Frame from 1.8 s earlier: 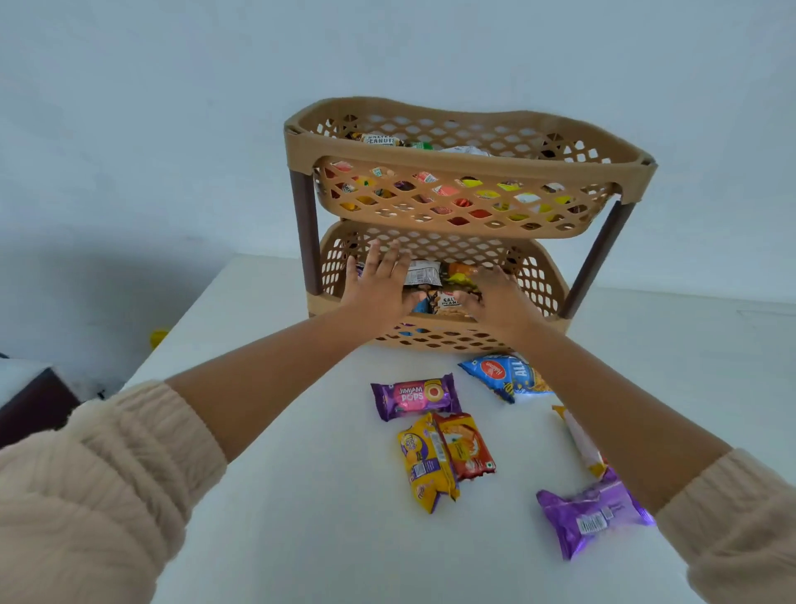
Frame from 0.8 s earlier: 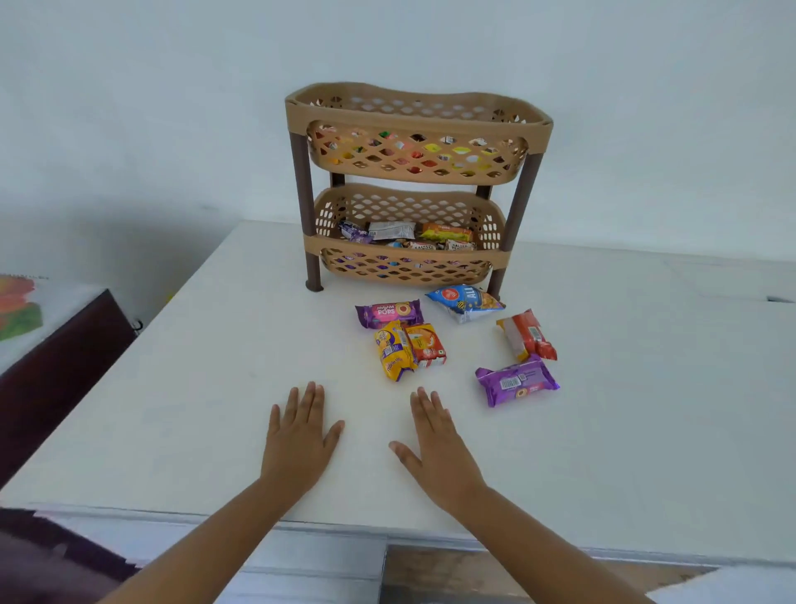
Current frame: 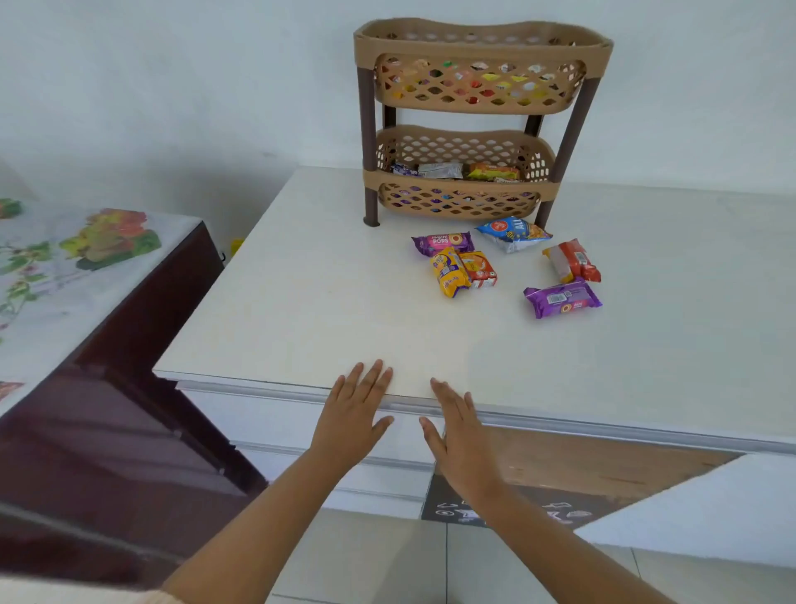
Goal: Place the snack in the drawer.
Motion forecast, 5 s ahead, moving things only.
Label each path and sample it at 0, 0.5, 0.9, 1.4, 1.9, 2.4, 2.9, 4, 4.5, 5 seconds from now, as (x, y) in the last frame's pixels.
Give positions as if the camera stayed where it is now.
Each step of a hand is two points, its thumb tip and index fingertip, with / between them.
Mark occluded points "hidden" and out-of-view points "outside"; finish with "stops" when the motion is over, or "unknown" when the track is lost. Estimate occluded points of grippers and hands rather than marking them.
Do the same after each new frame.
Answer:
white drawer: (298, 421) (298, 421) (317, 422) (332, 430) (335, 467) (344, 497) stops
left hand: (390, 413)/(386, 367) (286, 453)/(299, 425) (277, 464)/(290, 437) (302, 442)/(300, 401) (294, 440)/(281, 391) (295, 474)/(279, 424) (260, 541)/(267, 468) (445, 366)/(430, 313) (460, 306)/(430, 255) (456, 298)/(438, 251)
right hand: (422, 416)/(433, 380) (386, 408)/(389, 403) (386, 402)/(386, 401) (393, 411)/(386, 416) (372, 489)/(368, 509) (339, 510)/(369, 458) (312, 584)/(350, 503) (516, 357)/(555, 324) (520, 314)/(582, 285) (527, 308)/(568, 288)

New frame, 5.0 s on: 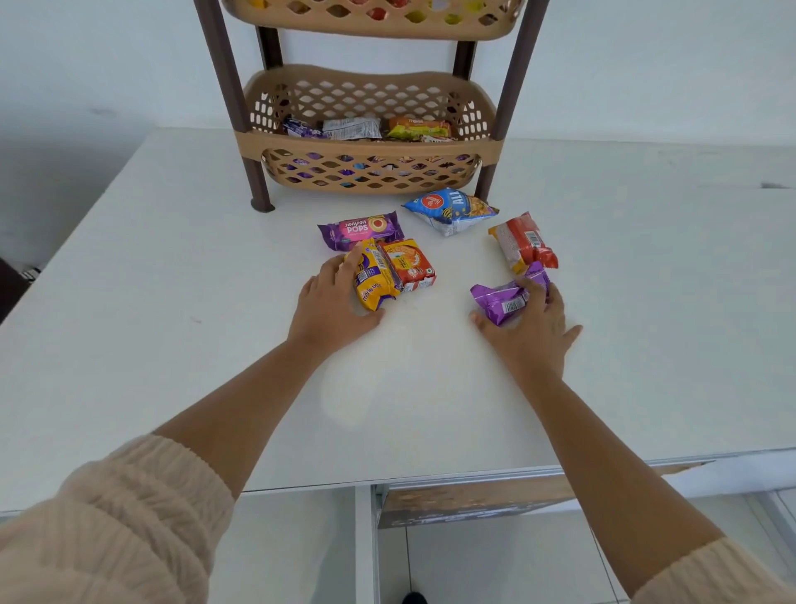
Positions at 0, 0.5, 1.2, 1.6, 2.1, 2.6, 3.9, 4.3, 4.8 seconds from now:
yellow biscuit packet: (373, 275) (373, 293) (281, 458) (179, 596) (240, 577) (253, 558) stops
purple biscuit packet: (509, 296) (491, 317) (450, 395) outside (265, 575) (282, 536) (283, 547) stops
small red and orange biscuit packet: (409, 264) (409, 264) (409, 264) (409, 264) (409, 264) (409, 264) (409, 264) (409, 264) (392, 262)
left hand: (385, 309)/(353, 245) (374, 328)/(365, 264) (291, 517)/(271, 425) outside/(175, 560) outside/(225, 536) (247, 589)/(243, 521) (295, 395)/(271, 335) (334, 304)/(292, 249) (354, 260)/(336, 211)
right hand: (476, 313)/(524, 282) (473, 347)/(487, 306) (438, 420)/(454, 405) outside (255, 590)/(270, 570) (277, 580)/(275, 515) (346, 397)/(377, 351) (359, 308)/(432, 256) (367, 275)/(411, 245)

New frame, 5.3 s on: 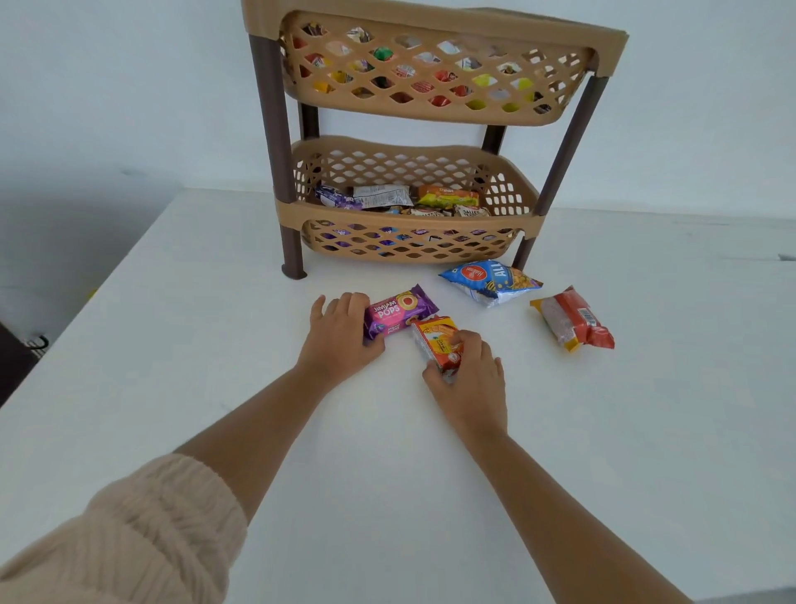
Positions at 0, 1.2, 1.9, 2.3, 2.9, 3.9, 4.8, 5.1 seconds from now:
pink and purple Pops packet: (397, 313) outside outside outside outside stops
small red and orange biscuit packet: (439, 342) (425, 563) outside outside outside outside stops
left hand: (379, 335)/(367, 302) outside outside outside outside (378, 564)/(379, 532) (491, 352)/(488, 326) (494, 327)/(495, 307)
right hand: (430, 363)/(456, 332) (390, 590)/(449, 544) outside outside outside (525, 511)/(580, 448) (553, 351)/(608, 318) (555, 337)/(604, 309)

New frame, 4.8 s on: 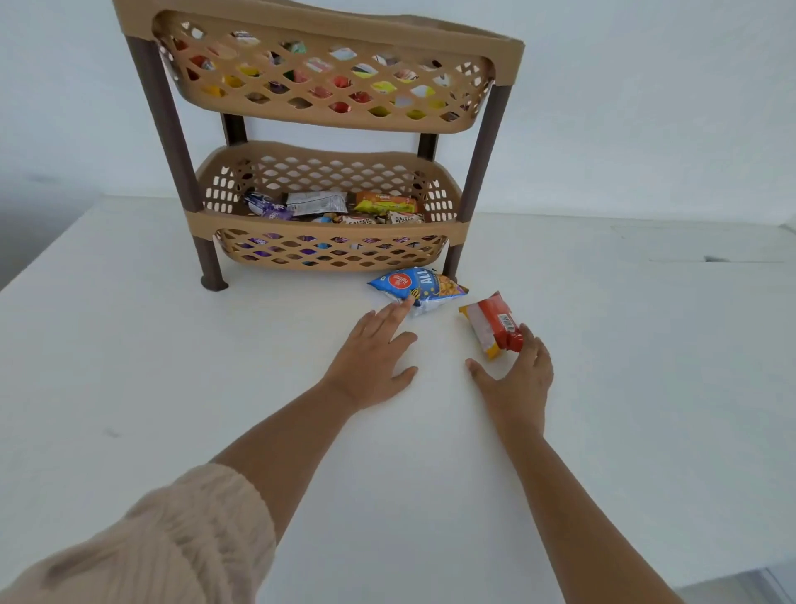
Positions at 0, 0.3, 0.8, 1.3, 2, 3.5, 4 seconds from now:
blue snack bag: (418, 286) (418, 288) (414, 292) (364, 398) outside outside outside
red and white snack packet: (493, 324) (491, 323) (489, 324) (458, 396) outside outside outside
left hand: (413, 361)/(412, 334) (420, 336)/(423, 315) (406, 330)/(408, 303) (341, 457)/(341, 415) outside outside outside
right hand: (475, 358)/(527, 324) (478, 344)/(525, 314) (481, 348)/(518, 320) (449, 423)/(481, 391) outside outside outside

